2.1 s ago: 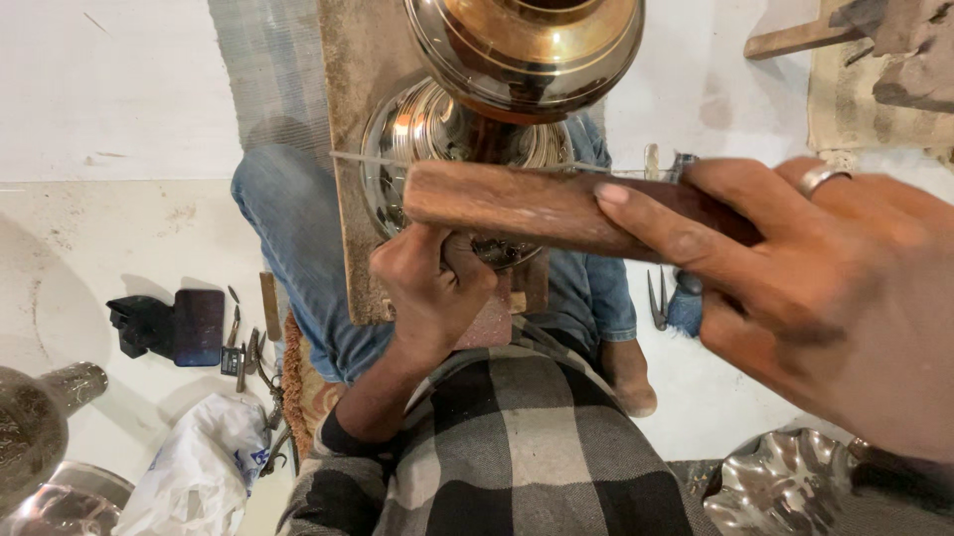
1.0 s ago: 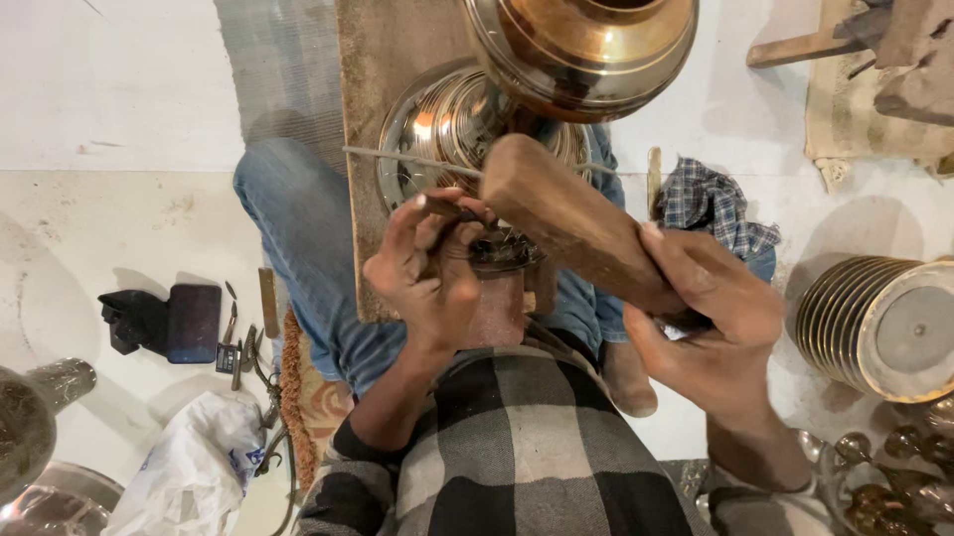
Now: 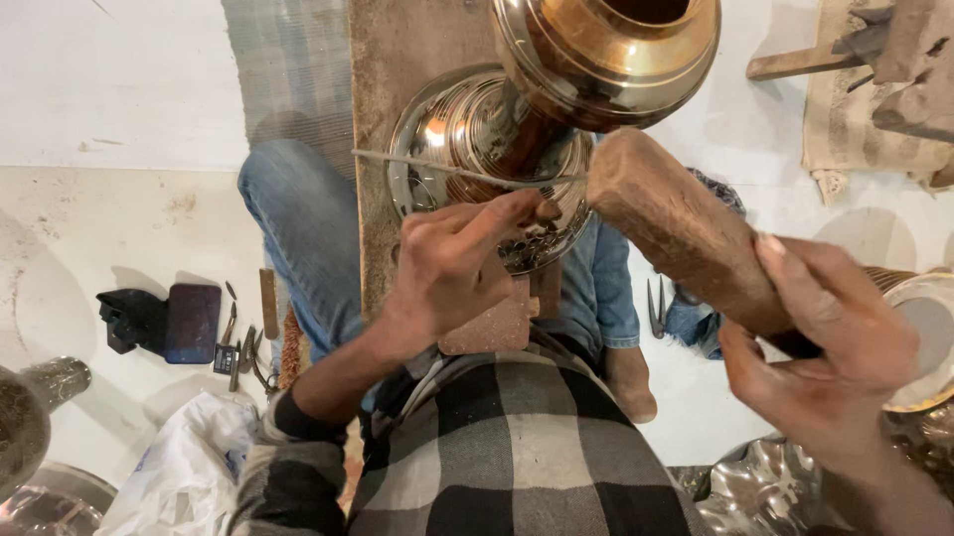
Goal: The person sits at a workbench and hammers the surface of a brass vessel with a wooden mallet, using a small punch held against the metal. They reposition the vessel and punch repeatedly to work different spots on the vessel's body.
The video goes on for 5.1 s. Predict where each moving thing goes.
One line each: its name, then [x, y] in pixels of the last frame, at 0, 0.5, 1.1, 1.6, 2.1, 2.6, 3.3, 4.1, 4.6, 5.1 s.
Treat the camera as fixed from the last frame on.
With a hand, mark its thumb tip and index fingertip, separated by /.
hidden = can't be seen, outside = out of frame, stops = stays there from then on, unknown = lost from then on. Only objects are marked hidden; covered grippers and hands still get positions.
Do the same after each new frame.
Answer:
wooden mallet stick: [698, 246] [629, 284] [678, 248] [586, 196] [533, 209] [519, 193] [577, 198] [687, 298] [643, 247] [596, 209]
small metal punch: [540, 213] [573, 235] [544, 206] hidden hidden hidden hidden [558, 233] [543, 199] hidden
left hand: [494, 227]/[530, 193] [506, 211]/[578, 207] [490, 219]/[535, 186] [467, 245]/[476, 200] [469, 262]/[475, 234] [453, 220]/[433, 198] [470, 216]/[478, 199] [523, 223]/[575, 212] [491, 218]/[540, 183] [476, 215]/[488, 171]
right hand: [732, 309]/[736, 242] [624, 342]/[657, 289] [708, 314]/[721, 249] [694, 288]/[621, 190] [663, 312]/[580, 211] [667, 282]/[584, 173] [729, 276]/[639, 182] [633, 343]/[665, 303] [681, 311]/[708, 246] [703, 290]/[651, 184]

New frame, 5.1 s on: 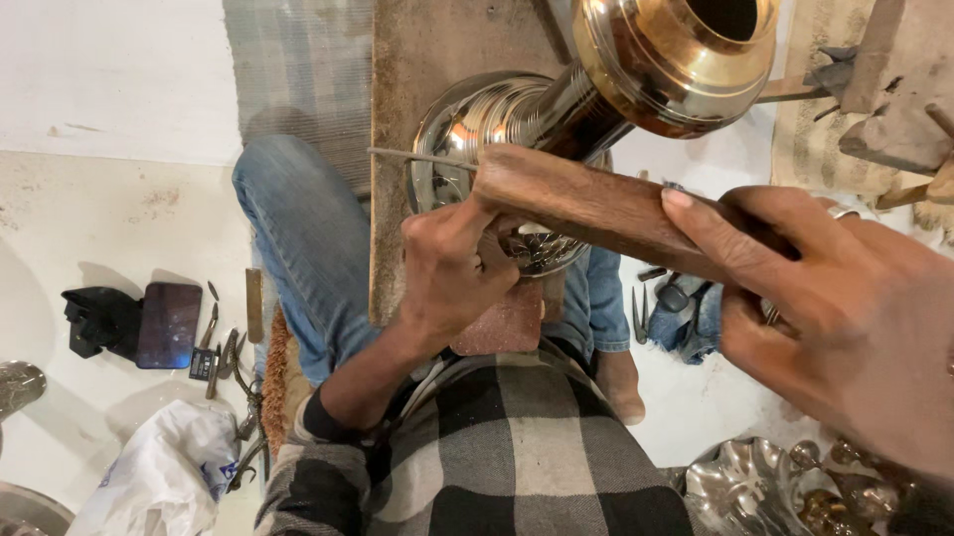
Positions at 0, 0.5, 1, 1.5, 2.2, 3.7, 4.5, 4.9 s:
wooden mallet stick: [626, 217] [564, 209] [572, 213] [527, 205] [655, 209] [620, 196] [514, 214] [510, 237]
left hand: [499, 221]/[517, 178] [473, 246]/[484, 217] [470, 246]/[472, 216] [465, 230]/[438, 194] [493, 213]/[517, 171] [472, 217]/[489, 180] [455, 252]/[454, 229] [473, 257]/[471, 251]
right hand: [724, 295]/[684, 195] [724, 291]/[631, 191] [723, 291]/[611, 201] [687, 264]/[559, 175] [729, 308]/[711, 198] [736, 286]/[679, 166] [650, 263]/[525, 195] [639, 287]/[526, 215]

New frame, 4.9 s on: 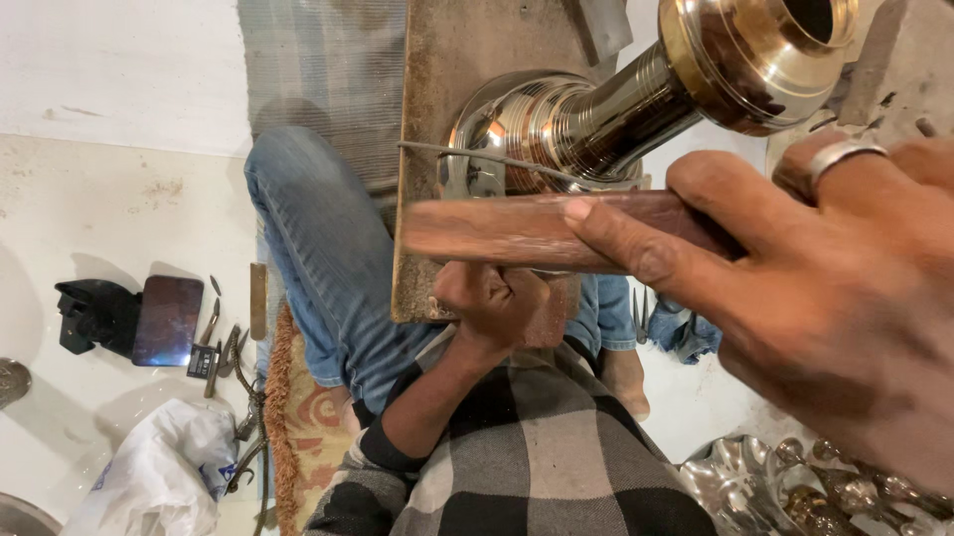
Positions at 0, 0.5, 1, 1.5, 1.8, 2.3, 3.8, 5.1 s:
wooden mallet stick: [574, 232] [796, 238] [639, 291] [667, 353] [653, 321] [655, 286] [688, 240] [638, 346]
small metal punch: hidden [548, 180] [602, 243] [594, 266] [596, 267] [595, 245] [600, 241] [573, 290]
left hand: [508, 254]/[507, 248] [527, 195]/[557, 174] [557, 216]/[618, 233] [559, 235]/[590, 260] [556, 234]/[600, 260] [532, 217]/[613, 236] [548, 233]/[608, 222] [545, 254]/[560, 268]
right hand: [702, 283]/[597, 210] [701, 254]/[728, 242] [597, 320]/[606, 317] [616, 317]/[632, 324] [626, 305]/[633, 318] [649, 304]/[663, 296] [617, 300]/[633, 291] [634, 302]/[641, 318]

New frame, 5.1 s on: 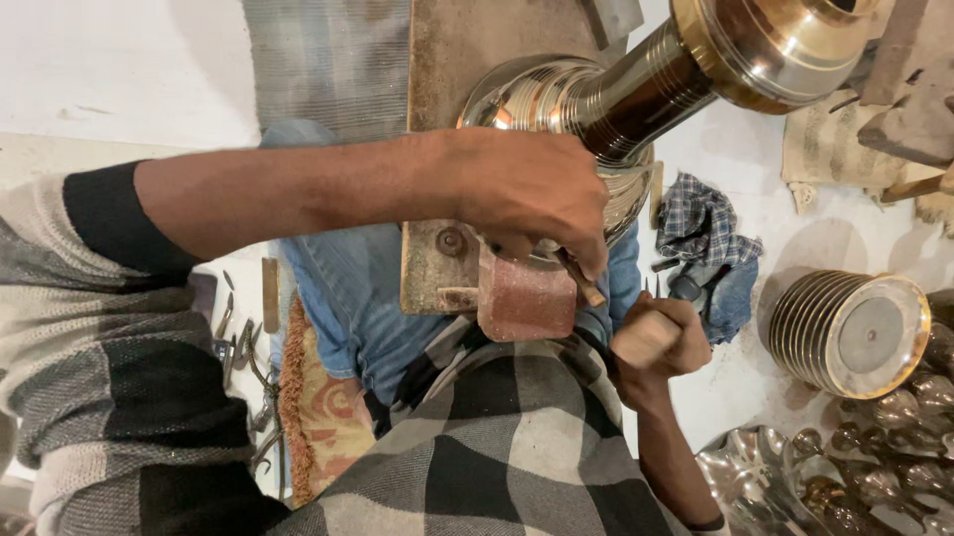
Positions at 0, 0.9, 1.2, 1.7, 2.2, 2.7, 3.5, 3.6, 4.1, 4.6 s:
wooden mallet stick: [650, 337] [673, 237] [703, 185] [655, 193] [828, 213] [656, 272] [655, 302] [762, 311] [631, 212] [642, 205]
small metal punch: [581, 280] [564, 216] [537, 200] [490, 179] [562, 196] [585, 239] [572, 267] [567, 251] [554, 234] [540, 217]
left hand: [553, 243]/[568, 257] [551, 237]/[573, 206] [507, 197]/[542, 182] [505, 190]/[518, 169] [525, 205]/[580, 190] [551, 230]/[596, 231] [537, 230]/[583, 253] [538, 232]/[579, 239] [480, 210]/[509, 194] [501, 204]/[548, 191]
right hand: [645, 292]/[653, 308] [712, 272]/[733, 257] [736, 267]/[761, 229] [755, 267]/[783, 221] [686, 267]/[709, 250] [665, 294]/[686, 289] [665, 307]/[683, 301] [673, 305]/[695, 292] [739, 273]/[762, 235] [692, 272]/[693, 229]

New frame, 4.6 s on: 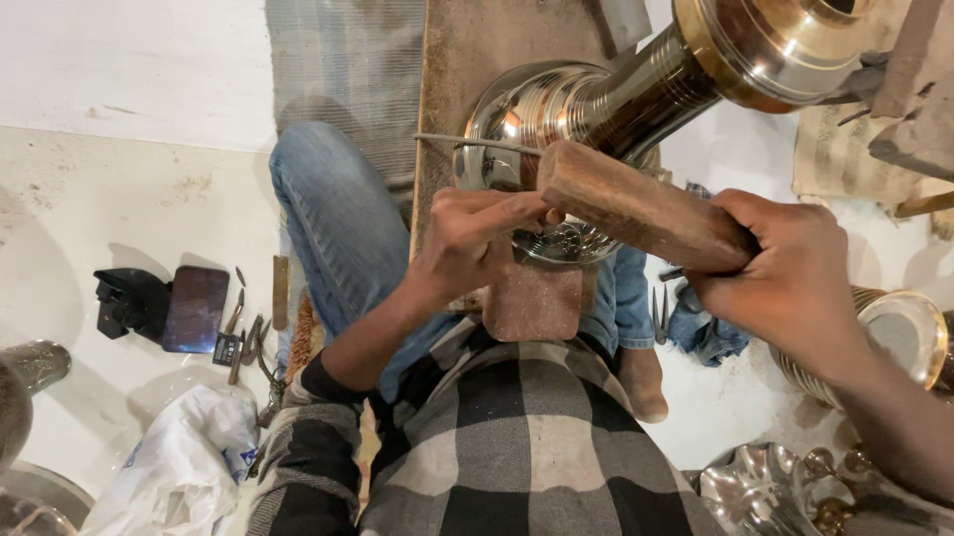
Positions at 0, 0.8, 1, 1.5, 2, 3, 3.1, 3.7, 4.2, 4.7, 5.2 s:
wooden mallet stick: [648, 208] [730, 280] [705, 316] [699, 274] [661, 243] [735, 309] [710, 326] [576, 207] [545, 223] [600, 244] [763, 306]
small metal punch: [547, 217] [558, 238] [560, 247] [408, 147] [414, 114] [528, 196] [531, 212] hidden hidden hidden [613, 263]
brass vase: [626, 101] [626, 101] [626, 101] [626, 101] [619, 121] stops
left hand: [509, 204]/[555, 192] [541, 258]/[567, 221] [539, 239]/[573, 231] [436, 169]/[427, 140] [420, 138]/[422, 102] [535, 214]/[536, 184] [539, 213]/[543, 188] [527, 234]/[543, 227] [523, 244]/[540, 232] [560, 263]/[563, 247] [580, 263]/[599, 254]
right hand: [698, 275]/[699, 233] [706, 305]/[725, 283] [690, 317]/[715, 293] [641, 279]/[662, 241] [610, 271]/[621, 227] [627, 281]/[649, 268] [601, 285]/[620, 277] [674, 295]/[684, 232] [699, 272]/[721, 236] [715, 303]/[732, 263] [669, 314]/[677, 310]

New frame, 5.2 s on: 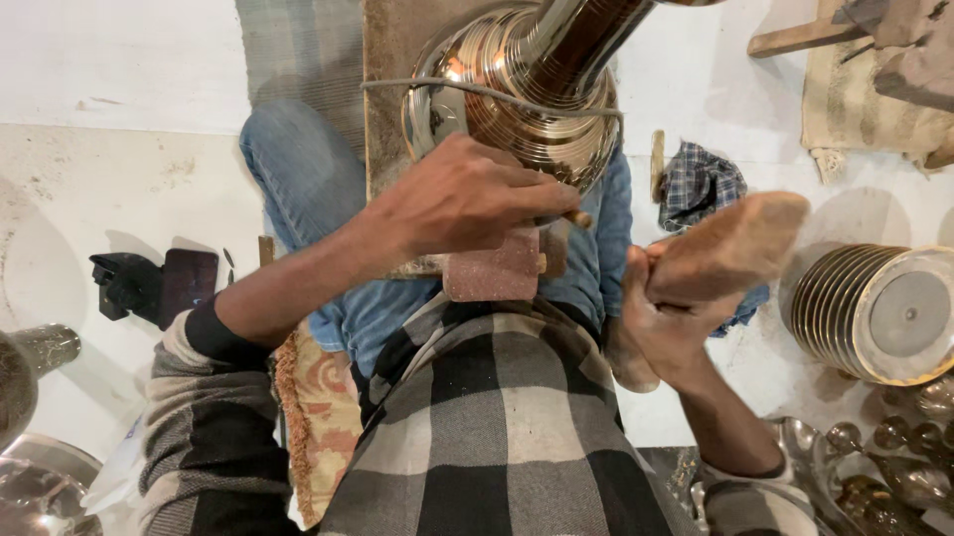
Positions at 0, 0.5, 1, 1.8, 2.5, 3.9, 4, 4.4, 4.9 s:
wooden mallet stick: [723, 250] [631, 221] [693, 248] [616, 236] [635, 232] [525, 151] [507, 136] [472, 138] [453, 154]
left hand: [536, 218]/[556, 208] [547, 198]/[589, 201] [547, 215]/[572, 196] [524, 221]/[541, 193] [529, 210]/[567, 194] [453, 179]/[463, 176] [455, 170]/[457, 162] [454, 182]/[455, 175] [453, 193]/[462, 188]
right hand: [628, 266]/[635, 260] [581, 286]/[597, 282] [642, 292]/[660, 279] [651, 279]/[671, 260] [602, 277]/[619, 272] [687, 197]/[703, 153] [673, 190]/[678, 139] [620, 162]/[637, 109] [638, 194]/[661, 144]

